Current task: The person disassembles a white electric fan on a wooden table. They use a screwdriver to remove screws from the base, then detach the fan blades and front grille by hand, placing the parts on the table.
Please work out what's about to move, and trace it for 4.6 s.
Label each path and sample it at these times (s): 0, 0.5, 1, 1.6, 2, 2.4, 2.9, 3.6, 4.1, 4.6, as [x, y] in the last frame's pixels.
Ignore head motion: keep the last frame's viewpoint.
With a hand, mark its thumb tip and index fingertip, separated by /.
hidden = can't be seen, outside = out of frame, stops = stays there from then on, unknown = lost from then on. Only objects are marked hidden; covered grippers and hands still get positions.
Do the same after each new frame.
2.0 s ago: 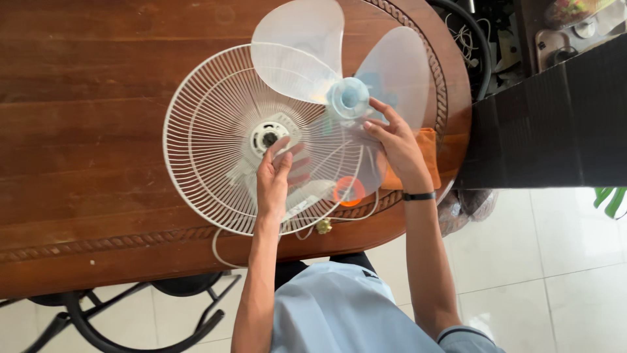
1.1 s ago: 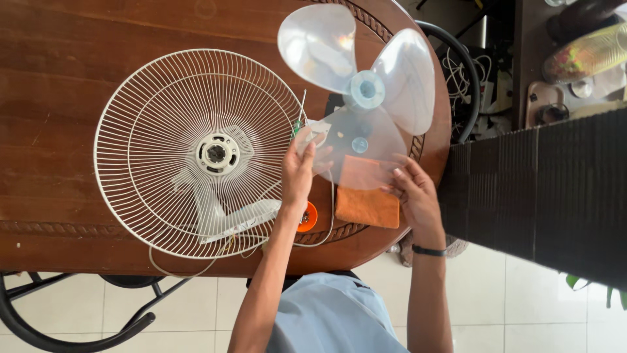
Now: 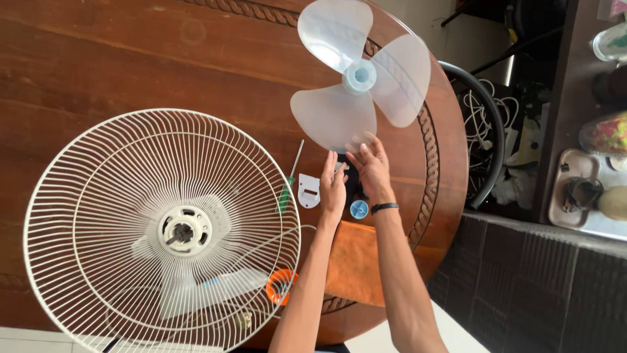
translucent three-blade fan propeller with blue hub: [360, 76] [360, 72] [364, 62] stops
left hand: [340, 168]/[331, 152] [340, 172]/[334, 153] [371, 214]/[369, 191] [292, 293]/[298, 268] [188, 252]/[147, 223] [202, 263]/[162, 202] [195, 276]/[167, 192] [198, 271]/[166, 190] [199, 264]/[163, 191] [199, 259]/[163, 189]
right hand: [364, 146]/[365, 133] [354, 139]/[355, 130] [373, 177]/[373, 174] [339, 234]/[340, 229] [218, 254]/[224, 243] [175, 251]/[186, 216] [178, 251]/[189, 207] [164, 239]/[196, 218] [162, 230]/[198, 222] [156, 226]/[196, 230]

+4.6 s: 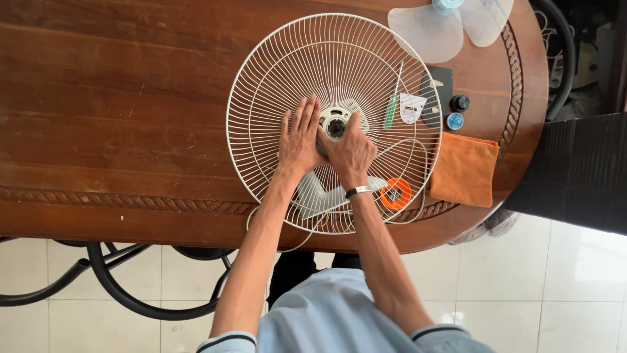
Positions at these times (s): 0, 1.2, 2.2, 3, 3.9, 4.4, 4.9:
right hand: [315, 129]/[347, 129] [322, 147]/[338, 117] [317, 142]/[332, 115] [323, 145]/[344, 113] [319, 143]/[333, 113] [334, 150]/[331, 105] [320, 141]/[336, 115]

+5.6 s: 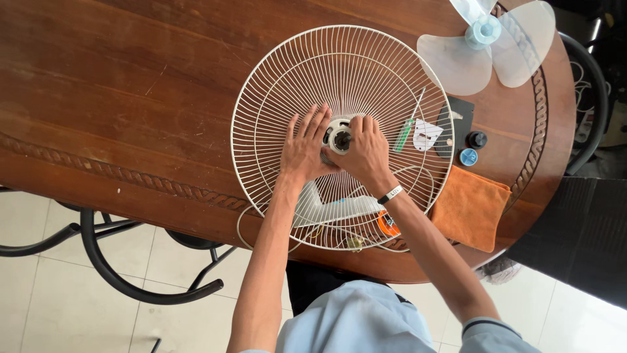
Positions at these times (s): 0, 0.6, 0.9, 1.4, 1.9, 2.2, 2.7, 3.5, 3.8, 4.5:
right hand: [324, 152]/[352, 127] [333, 159]/[341, 128] [331, 165]/[335, 127] [332, 157]/[344, 126] [327, 157]/[351, 127] [338, 160]/[342, 128] [324, 153]/[350, 129] [323, 150]/[350, 129] [342, 163]/[337, 129] [340, 162]/[341, 126]

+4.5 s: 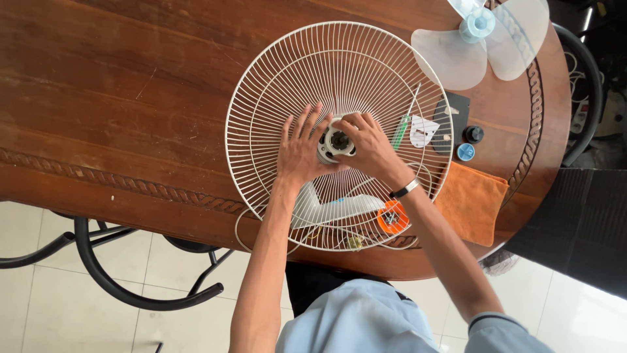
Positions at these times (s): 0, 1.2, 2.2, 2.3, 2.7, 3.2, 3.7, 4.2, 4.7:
right hand: [336, 160]/[337, 124] [327, 156]/[343, 124] [324, 158]/[349, 122] [319, 152]/[348, 126] [333, 162]/[342, 120] [332, 158]/[344, 125] [321, 151]/[350, 125] stops

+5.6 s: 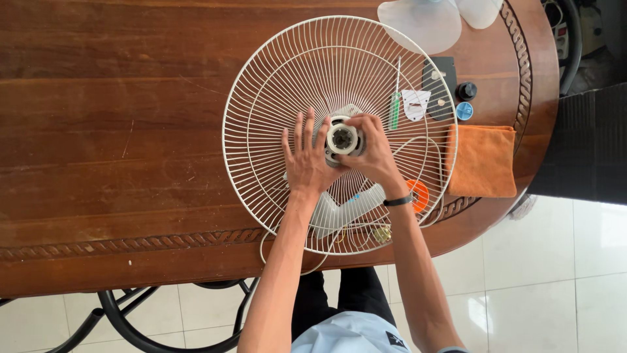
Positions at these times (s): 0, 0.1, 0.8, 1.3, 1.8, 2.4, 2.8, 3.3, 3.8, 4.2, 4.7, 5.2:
left hand: [354, 172]/[325, 117] [356, 171]/[326, 117] [344, 165]/[324, 119] [346, 159]/[325, 121] [341, 160]/[325, 119] [340, 161]/[325, 121] [340, 159]/[324, 119] [351, 160]/[324, 126] [347, 158]/[323, 122] [345, 153]/[319, 127] [350, 154]/[319, 132] [352, 160]/[324, 124]

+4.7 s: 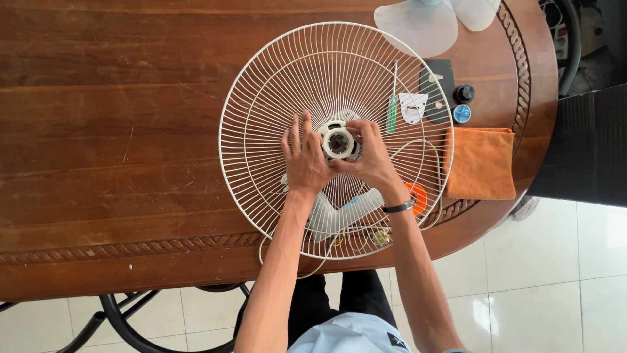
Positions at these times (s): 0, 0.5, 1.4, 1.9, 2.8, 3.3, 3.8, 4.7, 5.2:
left hand: [350, 155]/[318, 133] [352, 161]/[323, 125] [346, 162]/[331, 124] [347, 158]/[326, 127] [357, 163]/[323, 130] [353, 158]/[320, 137] [355, 163]/[328, 127] stops
right hand: [332, 165]/[349, 122] [339, 167]/[342, 115] [333, 160]/[347, 120] [331, 164]/[350, 123] [355, 157]/[354, 119] [341, 159]/[360, 131] [342, 166]/[353, 118] [347, 164]/[350, 132] [351, 156]/[348, 134]

